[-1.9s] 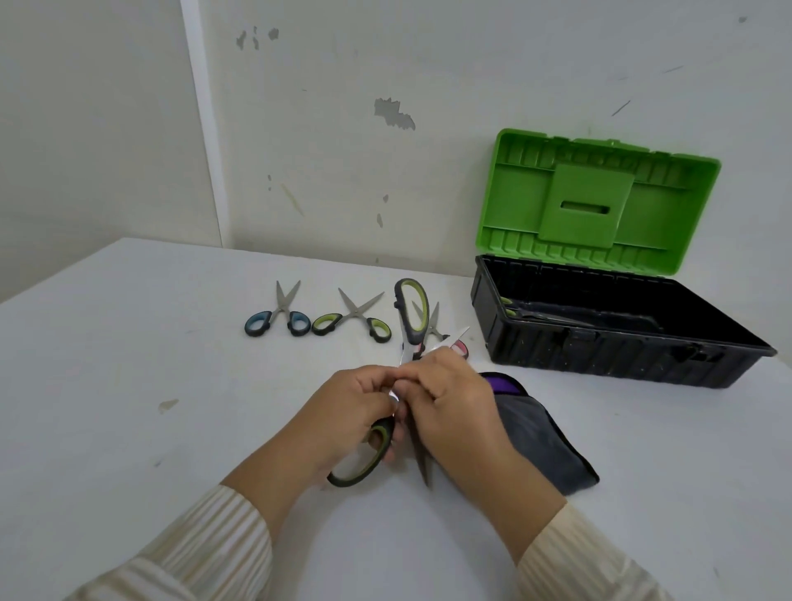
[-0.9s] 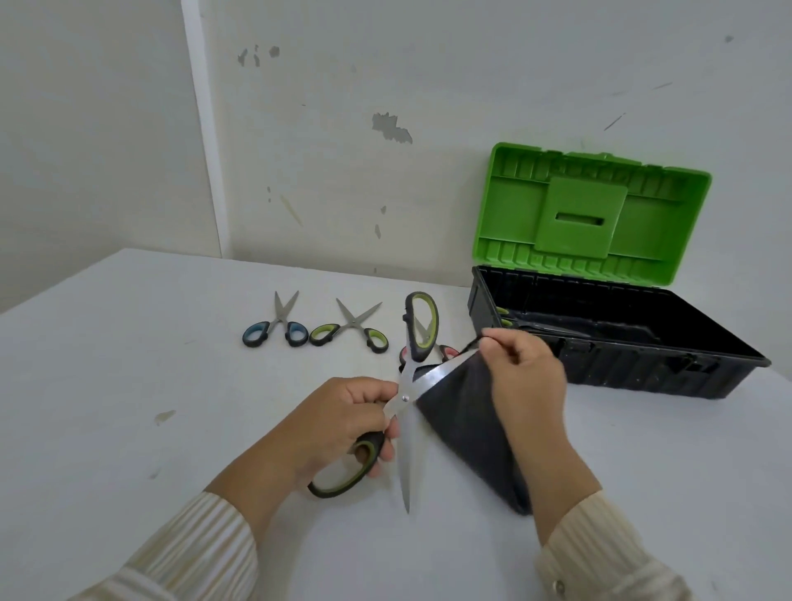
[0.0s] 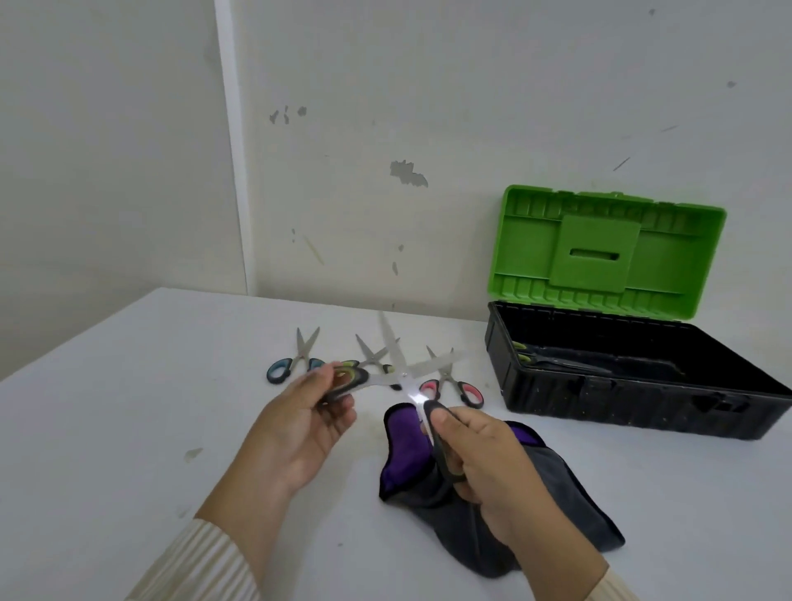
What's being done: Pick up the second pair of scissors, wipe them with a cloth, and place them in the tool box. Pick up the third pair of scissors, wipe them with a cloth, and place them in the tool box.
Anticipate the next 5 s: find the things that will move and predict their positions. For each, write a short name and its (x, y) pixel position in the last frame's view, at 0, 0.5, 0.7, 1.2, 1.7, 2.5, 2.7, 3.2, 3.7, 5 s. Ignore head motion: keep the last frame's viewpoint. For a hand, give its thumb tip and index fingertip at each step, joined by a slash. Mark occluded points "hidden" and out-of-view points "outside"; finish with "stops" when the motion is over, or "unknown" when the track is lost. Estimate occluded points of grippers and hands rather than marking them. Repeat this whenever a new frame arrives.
large scissors with black and green handles: (406, 377) (453, 390) (473, 430) (616, 375) (556, 360) (548, 360) stops
scissors with black and pink handles: (445, 375) (445, 375) (445, 375) (445, 375) (445, 375) (445, 375) (451, 377) (383, 340) (383, 390) (415, 438)
gray and purple cloth: (464, 502) (464, 502) (464, 502) (473, 474) (467, 477) (478, 498) (479, 501) (474, 490) (451, 489) (471, 492)
left hand: (333, 365)/(348, 368) (413, 412)/(433, 417) (435, 422)/(456, 436) (557, 471)/(547, 427) (557, 457)/(535, 417) (437, 377)/(427, 378) (439, 383)/(432, 390) (384, 356)/(392, 359) (381, 414)/(396, 414) (416, 440)/(403, 467)
right hand: (432, 410)/(447, 446) (468, 387)/(475, 373) (492, 420)/(472, 404) (637, 393)/(621, 386) (568, 366)/(573, 371) (447, 440)/(465, 441) (453, 447)/(458, 426) (490, 419)/(479, 414) (420, 434)/(423, 412) (431, 428)/(421, 424)

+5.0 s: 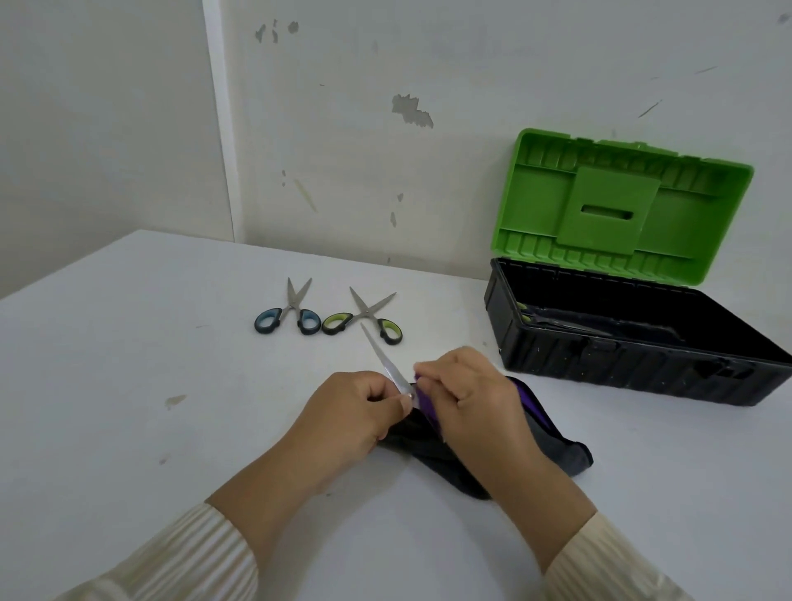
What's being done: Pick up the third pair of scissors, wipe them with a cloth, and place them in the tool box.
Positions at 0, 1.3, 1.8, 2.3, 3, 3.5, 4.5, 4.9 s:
scissors with black and pink handles: (408, 393) (415, 400) (406, 351) (363, 360) (412, 374) (412, 395) (414, 373) (415, 384)
gray and purple cloth: (464, 449) (482, 441) (462, 450) (448, 441) (522, 431) (528, 436) (527, 433) (466, 438)
left hand: (409, 395)/(395, 422) (411, 398)/(396, 421) (365, 345)/(375, 347) (375, 363)/(385, 370) (407, 419)/(428, 400) (407, 412)/(425, 388) (405, 412)/(424, 396) (406, 401)/(425, 374)
right hand: (426, 384)/(416, 379) (493, 348)/(480, 347) (435, 375)/(438, 403) (430, 396)/(428, 396) (414, 390)/(396, 387) (422, 377)/(407, 375) (412, 383)/(399, 374) (480, 344)/(465, 340)

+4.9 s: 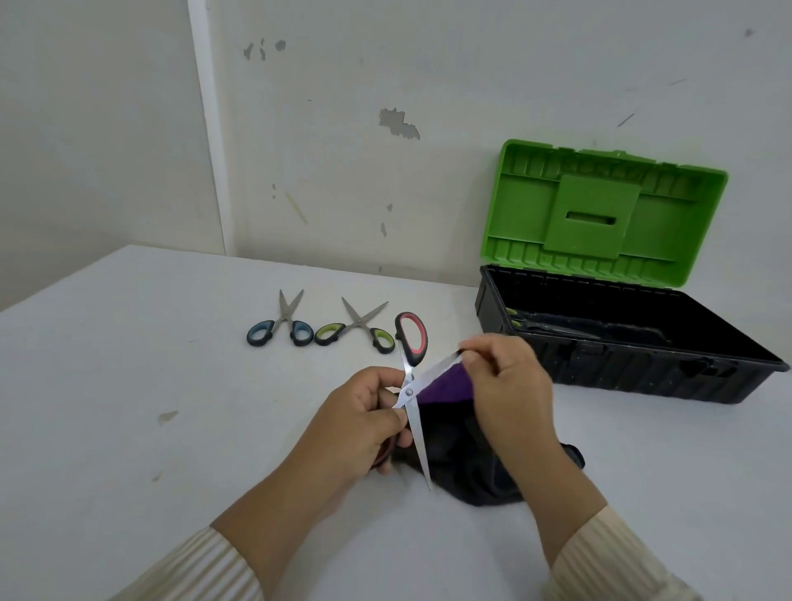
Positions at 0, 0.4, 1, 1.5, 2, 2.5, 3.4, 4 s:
scissors with black and pink handles: (408, 392) (401, 363) (380, 367) (405, 401) (407, 402) (409, 403) (392, 365) (375, 388)
gray and purple cloth: (460, 444) (454, 449) (451, 452) (462, 460) (467, 463) (480, 448) (458, 455) (464, 440)
left hand: (399, 409)/(417, 381) (359, 381)/(396, 355) (378, 376)/(386, 391) (404, 405)/(393, 432) (403, 404)/(392, 427) (404, 402)/(397, 424) (366, 359)/(377, 364) (385, 395)/(390, 405)
right hand: (471, 350)/(456, 346) (453, 343)/(432, 381) (422, 388)/(418, 414) (424, 376)/(409, 368) (431, 376)/(418, 372) (475, 351)/(467, 343) (419, 383)/(425, 412) (469, 367)/(469, 335)

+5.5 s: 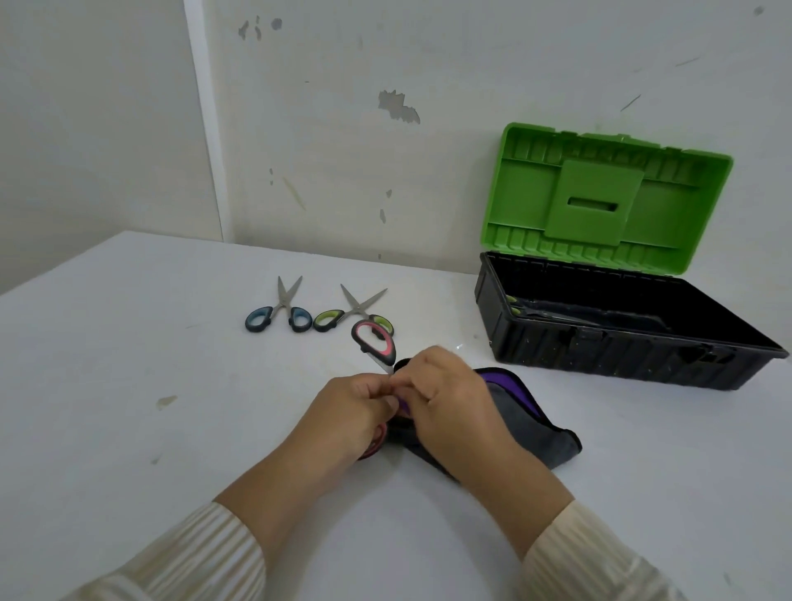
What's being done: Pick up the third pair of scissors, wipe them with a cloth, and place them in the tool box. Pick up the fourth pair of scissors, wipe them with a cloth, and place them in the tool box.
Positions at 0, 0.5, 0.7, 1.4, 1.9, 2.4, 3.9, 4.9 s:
scissors with black and pink handles: (392, 375) (403, 387) (387, 366) (347, 331) (397, 335) (415, 336) (618, 322) (657, 325)
gray and purple cloth: (505, 419) (466, 423) (455, 430) (442, 430) (442, 430) (442, 430) (442, 430) (445, 422)
left hand: (386, 399)/(407, 412) (387, 394)/(416, 396) (373, 379)/(395, 370) (359, 347)/(378, 336) (333, 329)/(341, 322) (388, 370)/(408, 360) (608, 403)/(579, 370) (349, 323)/(341, 319)
right hand: (402, 379)/(388, 379) (470, 339)/(459, 334) (443, 360)/(448, 347) (372, 379)/(370, 373) (418, 369)/(413, 388) (425, 362)/(422, 360) (632, 331)/(635, 328) (431, 373)/(429, 368)

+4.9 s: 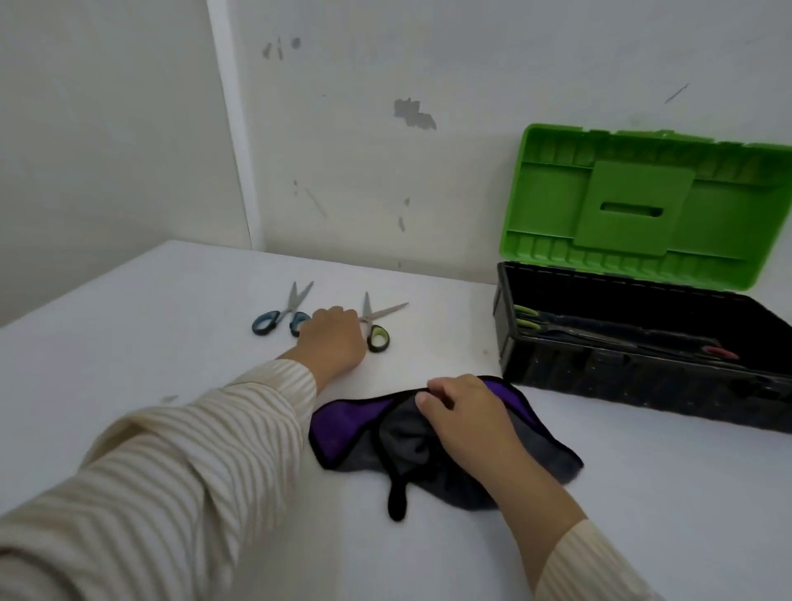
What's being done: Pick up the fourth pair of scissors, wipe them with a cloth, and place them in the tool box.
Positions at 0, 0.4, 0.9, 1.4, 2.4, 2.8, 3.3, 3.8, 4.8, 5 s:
small scissors with black and green handles: (368, 317) (370, 318) (353, 337) (373, 362) (404, 394) (401, 400) (395, 403) (394, 397) (384, 340) (369, 347)
gray and purple cloth: (431, 444) (422, 439) (423, 444) (426, 449) (432, 455) (425, 457) (422, 455) (455, 440) (424, 441) (423, 447)
left hand: (352, 333)/(347, 328) (348, 315)/(349, 312) (347, 350)/(352, 357) (366, 370)/(369, 384) (395, 404)/(390, 421) (397, 405)/(386, 425) (388, 409)/(377, 427) (384, 401)/(373, 417) (360, 362)/(366, 359) (356, 356)/(372, 357)
right hand: (420, 390)/(424, 384) (422, 394)/(404, 390) (424, 368)/(423, 364) (430, 384)/(428, 370) (421, 380)/(414, 383) (412, 387)/(404, 392) (411, 384)/(403, 387) (480, 371)/(456, 361) (416, 367)/(433, 411) (399, 378)/(421, 421)

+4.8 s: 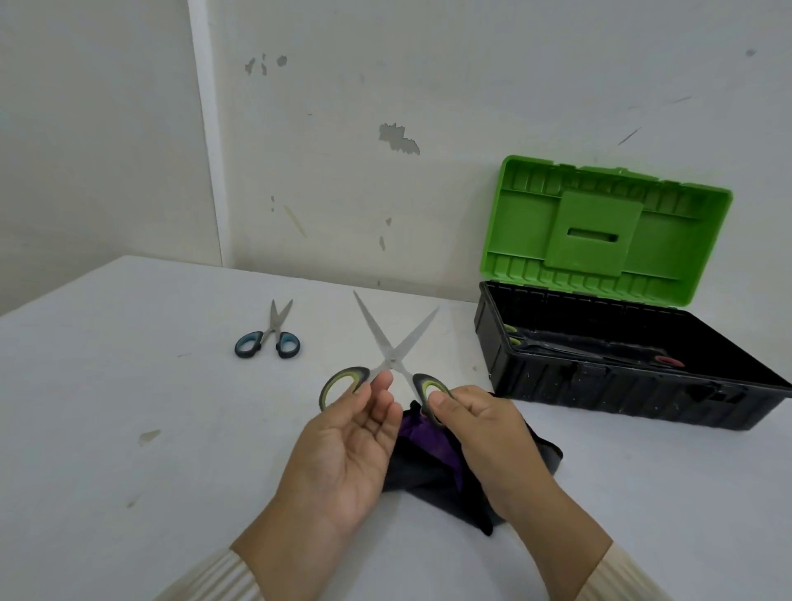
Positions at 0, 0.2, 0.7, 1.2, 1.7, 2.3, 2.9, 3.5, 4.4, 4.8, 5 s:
small scissors with black and green handles: (394, 361) (377, 368) (352, 376) (402, 414) (407, 413) (404, 411) (402, 399) (404, 387) (407, 425) stops
gray and purple cloth: (445, 461) (444, 467) (445, 454) (448, 468) (451, 472) (469, 451) (472, 445) (441, 467) (445, 468) (441, 466) (457, 454)
left hand: (373, 384)/(381, 380) (368, 378)/(384, 379) (343, 367)/(357, 376) (397, 418)/(400, 429) (396, 416)/(397, 425) (397, 411)/(394, 423) (391, 411)/(396, 409) (393, 394)/(379, 383) (407, 432)/(398, 458) stops
right hand: (430, 387)/(449, 430) (413, 399)/(437, 441) (470, 385)/(471, 379) (428, 403)/(410, 390) (423, 400)/(413, 388) (470, 376)/(457, 371) (498, 372)/(482, 367) (439, 410)/(438, 429) (424, 421)/(407, 409) (421, 411)/(408, 403) (446, 384)/(434, 376)

